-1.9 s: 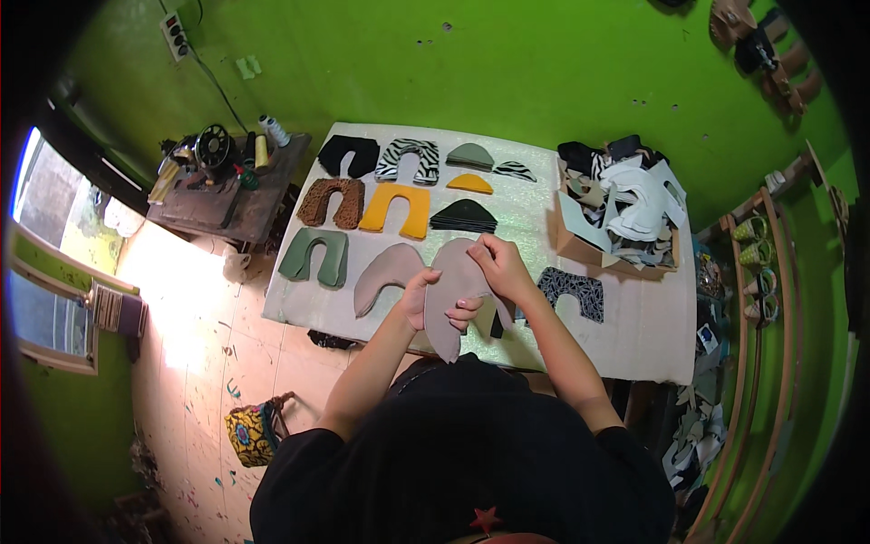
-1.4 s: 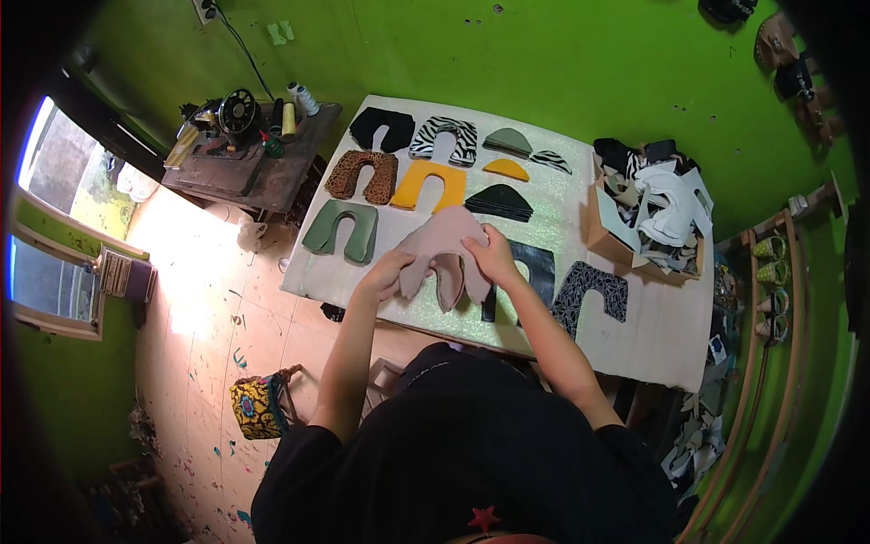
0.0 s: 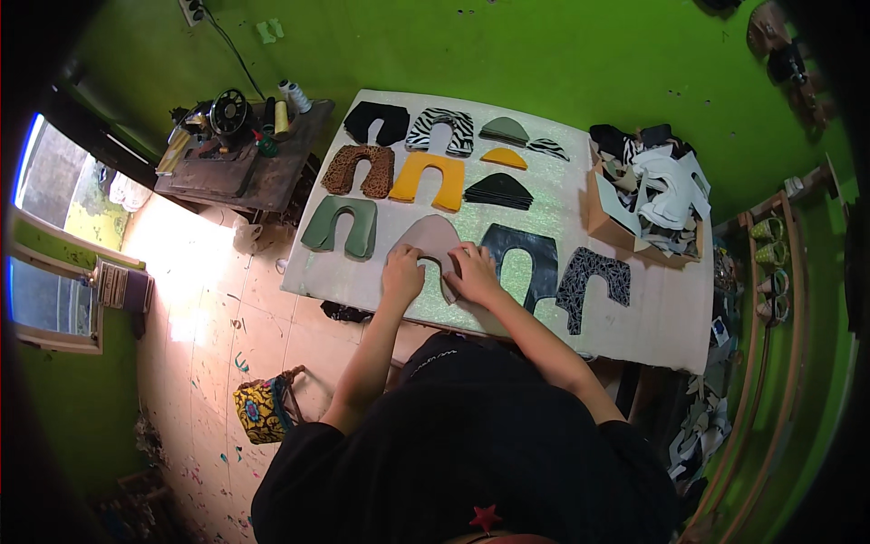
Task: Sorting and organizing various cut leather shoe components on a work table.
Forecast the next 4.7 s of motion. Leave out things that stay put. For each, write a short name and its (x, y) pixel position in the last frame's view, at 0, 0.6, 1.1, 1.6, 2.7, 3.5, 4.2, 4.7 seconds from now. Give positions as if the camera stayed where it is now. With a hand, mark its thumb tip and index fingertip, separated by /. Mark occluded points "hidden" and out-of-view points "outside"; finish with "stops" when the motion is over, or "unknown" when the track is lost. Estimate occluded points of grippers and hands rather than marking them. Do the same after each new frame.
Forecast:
left hand: (420, 267)/(421, 254) (536, 258)/(537, 243) (611, 248)/(615, 228) (637, 247)/(634, 220) (645, 254)/(639, 243) (637, 233)/(634, 223) (628, 218)/(624, 215) (642, 226)/(638, 223)
right hand: (452, 277)/(455, 253) (573, 251)/(587, 228) (639, 254)/(648, 239) (665, 232)/(674, 221) (669, 223)/(670, 225) (672, 220)/(676, 216) (668, 229)/(672, 224) (646, 228)/(646, 232)

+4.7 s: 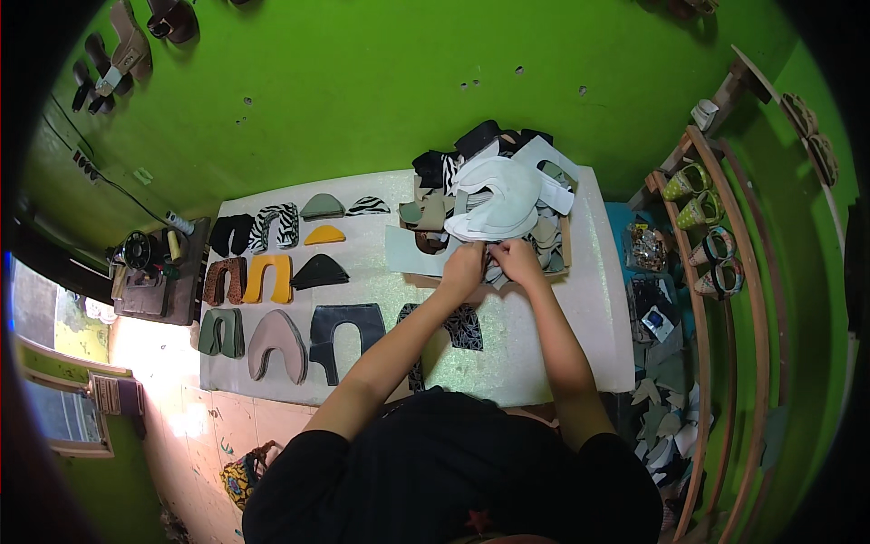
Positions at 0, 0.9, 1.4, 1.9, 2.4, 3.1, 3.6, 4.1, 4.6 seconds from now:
black geometric-patterned leather piece: hidden hidden hidden (488, 252) hidden hidden hidden (476, 237) (455, 225)
white leather cutout: hidden hidden hidden hidden (507, 243) (485, 284) (478, 286) hidden hidden
left hand: (482, 253)/(477, 251) (480, 273)/(481, 252) (486, 253)/(484, 248) (479, 247)/(473, 242) (482, 286)/(478, 264) (471, 230)/(483, 208) (468, 238)/(471, 213) (467, 241)/(474, 232) (419, 247)/(430, 233)
right hand: (491, 252)/(497, 255) (493, 242)/(497, 247) (501, 230)/(504, 219) (499, 237)/(507, 217) (520, 236)/(516, 239) (491, 274)/(493, 266) (490, 275)/(493, 265) (498, 246)/(502, 232) (501, 263)/(507, 246)

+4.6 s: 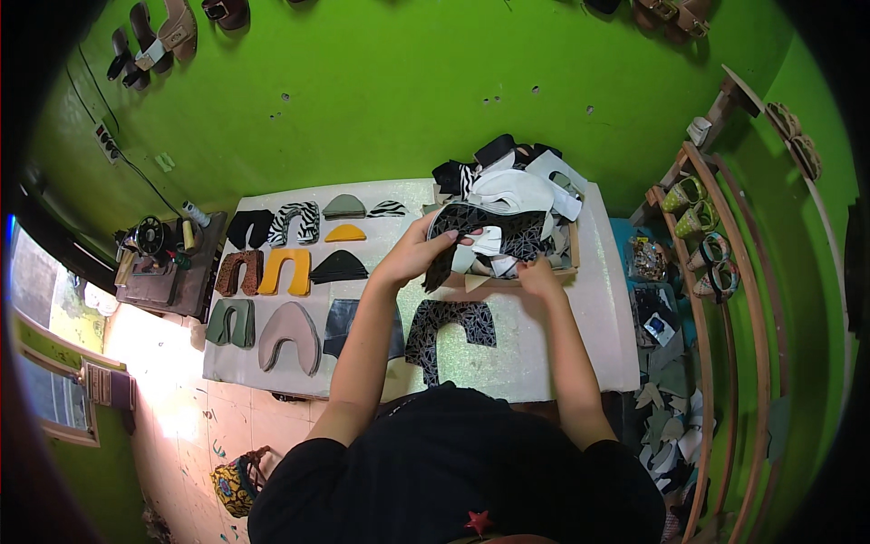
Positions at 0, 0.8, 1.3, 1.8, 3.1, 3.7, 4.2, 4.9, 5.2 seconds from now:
black geometric-patterned leather piece: (484, 222) (453, 259) (462, 312) (463, 312) (468, 313) (455, 316) stops
left hand: (457, 232)/(466, 222) (395, 282)/(420, 293) (431, 333)/(437, 330) (424, 334)/(421, 310) (457, 326)/(457, 309) (516, 243)/(520, 231) (519, 247)/(520, 232) (504, 226)/(510, 212) (498, 233)/(508, 222)
right hand: (519, 266)/(525, 251) (483, 280)/(480, 275) (491, 323)/(486, 324) (493, 320)/(504, 316) (480, 329)/(485, 314) (536, 245)/(546, 232) (533, 256)/(539, 240) (532, 259)/(536, 235) (533, 259)/(527, 234)

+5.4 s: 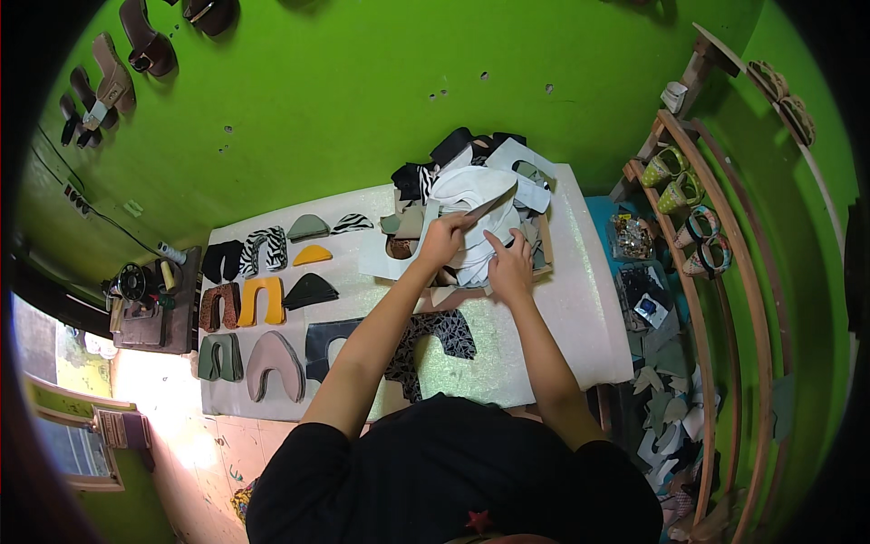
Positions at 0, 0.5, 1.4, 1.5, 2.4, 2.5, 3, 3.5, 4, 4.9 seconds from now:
pink U-shaped leather piece with white backing: (480, 188) (469, 170) (431, 215) (433, 242) (331, 297) (330, 296) (325, 293) (318, 331) (325, 339) (324, 305)
left hand: (457, 229)/(473, 218) (448, 184)/(454, 168) (392, 219)/(393, 194) (385, 249)/(384, 226) (294, 286)/(349, 288) (297, 286)/(348, 288) (308, 285)/(337, 284) (306, 289)/(335, 279) (299, 290)/(329, 282) (304, 292)/(338, 313)
right hand: (498, 258)/(489, 235) (498, 258)/(490, 235) (471, 235)/(428, 251) (464, 248)/(425, 256) (343, 302)/(342, 272) (341, 300)/(341, 271) (340, 315)/(336, 315) (330, 327)/(311, 323) (319, 321)/(311, 312) (317, 296)/(315, 285)

